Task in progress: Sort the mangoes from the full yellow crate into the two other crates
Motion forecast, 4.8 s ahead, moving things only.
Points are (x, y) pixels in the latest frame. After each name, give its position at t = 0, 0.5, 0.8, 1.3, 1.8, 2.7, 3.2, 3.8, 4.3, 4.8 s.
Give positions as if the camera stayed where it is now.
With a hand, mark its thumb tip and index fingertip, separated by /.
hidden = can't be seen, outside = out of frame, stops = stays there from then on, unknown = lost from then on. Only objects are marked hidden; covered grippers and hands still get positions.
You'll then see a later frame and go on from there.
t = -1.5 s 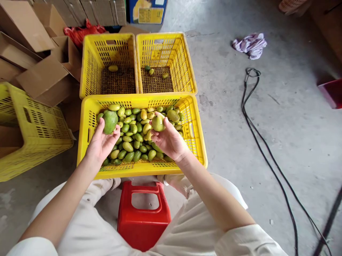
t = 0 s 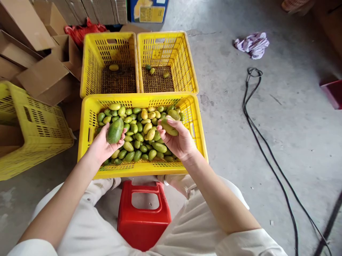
dark green mango: (115, 131) (112, 127) (115, 127) (109, 125) (104, 120) (113, 125) (117, 127) (111, 123) (112, 124) (116, 129)
small yellow-green mango: (169, 127) (161, 125) (161, 126) (164, 123) (163, 125) (158, 127) (155, 126) (158, 123) (158, 130) (156, 125)
left hand: (110, 123)/(119, 123) (119, 124)/(112, 122) (115, 119)/(115, 124) (104, 115)/(114, 120) (116, 124)/(108, 119) (118, 123)/(111, 121) (115, 120)/(116, 123) (107, 111)/(111, 114) (113, 115)/(111, 117) (117, 120)/(120, 118)
right hand: (163, 118)/(168, 119) (159, 113)/(158, 120) (160, 113)/(156, 118) (163, 109)/(158, 121) (166, 112)/(163, 116) (157, 121)/(157, 116) (155, 126)/(155, 117) (162, 119)/(156, 117) (159, 124)/(157, 120) (161, 123)/(155, 117)

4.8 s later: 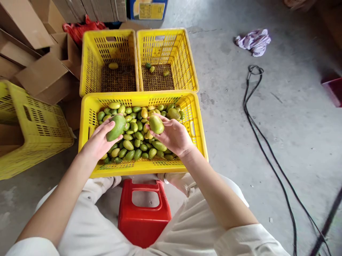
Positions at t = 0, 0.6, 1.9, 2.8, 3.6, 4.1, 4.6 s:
small yellow-green mango: (156, 124) (158, 124) (158, 126) (159, 126) (158, 124) (164, 131) (158, 129)
left hand: (117, 118)/(120, 117) (117, 120)/(119, 122) (115, 118)/(123, 118) (112, 112)/(122, 123) (112, 112)/(126, 119) (115, 115)/(120, 119) (106, 111)/(111, 114)
right hand: (161, 122)/(155, 116) (158, 120)/(154, 112) (158, 117)/(152, 112) (156, 118)/(152, 113) (160, 111)/(151, 115) (159, 118)/(158, 118) (155, 118)/(152, 118)

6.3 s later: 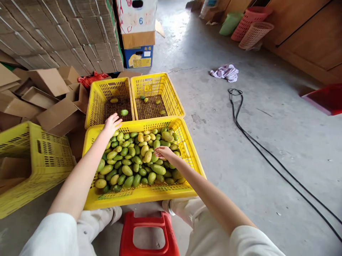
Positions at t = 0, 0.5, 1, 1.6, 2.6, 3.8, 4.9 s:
dark green mango: (124, 112) (107, 106) stops
small yellow-green mango: (163, 112) (153, 105) stops
large pale green mango: hidden hidden hidden hidden (132, 159) (120, 152) (120, 154)
left hand: (117, 115)/(120, 115) (159, 186)/(162, 187) (151, 184)/(155, 187) (154, 180)/(160, 170) (130, 151)/(132, 148) (114, 143)/(126, 142) (116, 142)/(127, 144)
right hand: (156, 152)/(154, 151) (132, 147)/(125, 142) (127, 148)/(123, 144) (145, 144)/(150, 145) (151, 139)/(150, 140) (151, 138)/(152, 142) (154, 143)/(152, 140)

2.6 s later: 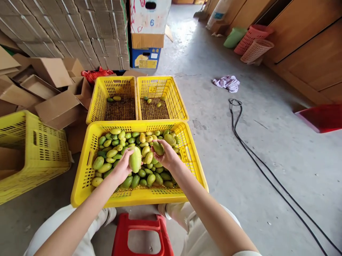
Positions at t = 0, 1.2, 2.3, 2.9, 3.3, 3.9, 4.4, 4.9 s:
large pale green mango: (135, 159) (124, 150) (123, 152) (125, 151) (120, 148) stops
small olive green mango: (159, 148) (158, 148) (159, 148) (158, 148) (160, 148) (162, 149) (162, 143) (161, 141)
left hand: (134, 150)/(135, 148) (118, 141)/(130, 141) (120, 140)/(132, 143) (124, 138)/(130, 142) (116, 137)/(125, 140) (121, 138)/(122, 138) (124, 140)/(122, 140) (127, 140)/(125, 142)
right hand: (156, 140)/(155, 141) (157, 139)/(159, 144) (160, 144)/(158, 141) (159, 143)/(160, 140) (159, 144)/(164, 142) (157, 140)/(161, 138) (160, 134)/(160, 137) (157, 132)/(158, 138)

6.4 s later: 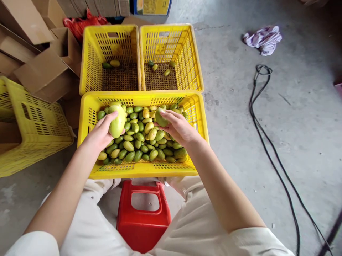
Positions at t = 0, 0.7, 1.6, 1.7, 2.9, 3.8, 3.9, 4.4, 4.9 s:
small olive green mango: (162, 117) (168, 113) (168, 117) (167, 118) (165, 123) (165, 118) (164, 118) (163, 117) (160, 111)
left hand: (120, 110)/(119, 113) (124, 113)/(120, 114) (112, 101)/(116, 110) (114, 103)/(115, 110) (108, 102)/(117, 108) (115, 104)/(120, 106) (114, 102)/(121, 106) (119, 108)/(121, 111) (110, 101)/(127, 110)
right hand: (154, 110)/(159, 112) (158, 103)/(164, 112) (161, 101)/(164, 111) (160, 104)/(163, 110) (156, 112)/(165, 113) (163, 109)/(161, 107) (163, 109)/(161, 107) (166, 107)/(160, 108) (163, 101)/(160, 101)

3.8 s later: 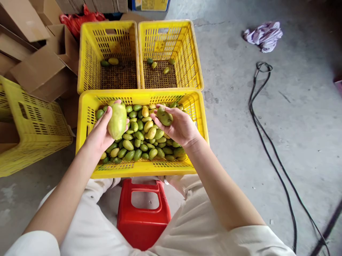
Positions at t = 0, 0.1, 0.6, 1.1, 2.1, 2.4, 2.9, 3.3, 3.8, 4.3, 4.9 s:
large pale green mango: (118, 121) (116, 120) (116, 118) (117, 118) (122, 121) (121, 121) (115, 118) (118, 116) (125, 114) (116, 119) (119, 118)
small olive green mango: (165, 117) (164, 117) (163, 115) (160, 109) (180, 106) (173, 103) (167, 109) (171, 110) (168, 112) (164, 112) (164, 110)
left hand: (113, 102)/(119, 105) (112, 100)/(120, 105) (117, 106)/(120, 109) (109, 99)/(126, 108) (118, 108)/(127, 112) (115, 108)/(131, 109) (115, 103)/(123, 107) (109, 97)/(124, 107) (119, 107)/(122, 105) (107, 103)/(121, 108) (113, 106)/(123, 108)
right hand: (162, 107)/(161, 105) (163, 108)/(160, 105) (165, 105)/(159, 106) (163, 99)/(160, 99) (184, 87)/(159, 98) (175, 92)/(160, 93) (165, 97)/(155, 99) (173, 93)/(153, 100) (172, 92)/(162, 107) (166, 97)/(158, 101) (163, 103)/(158, 100)

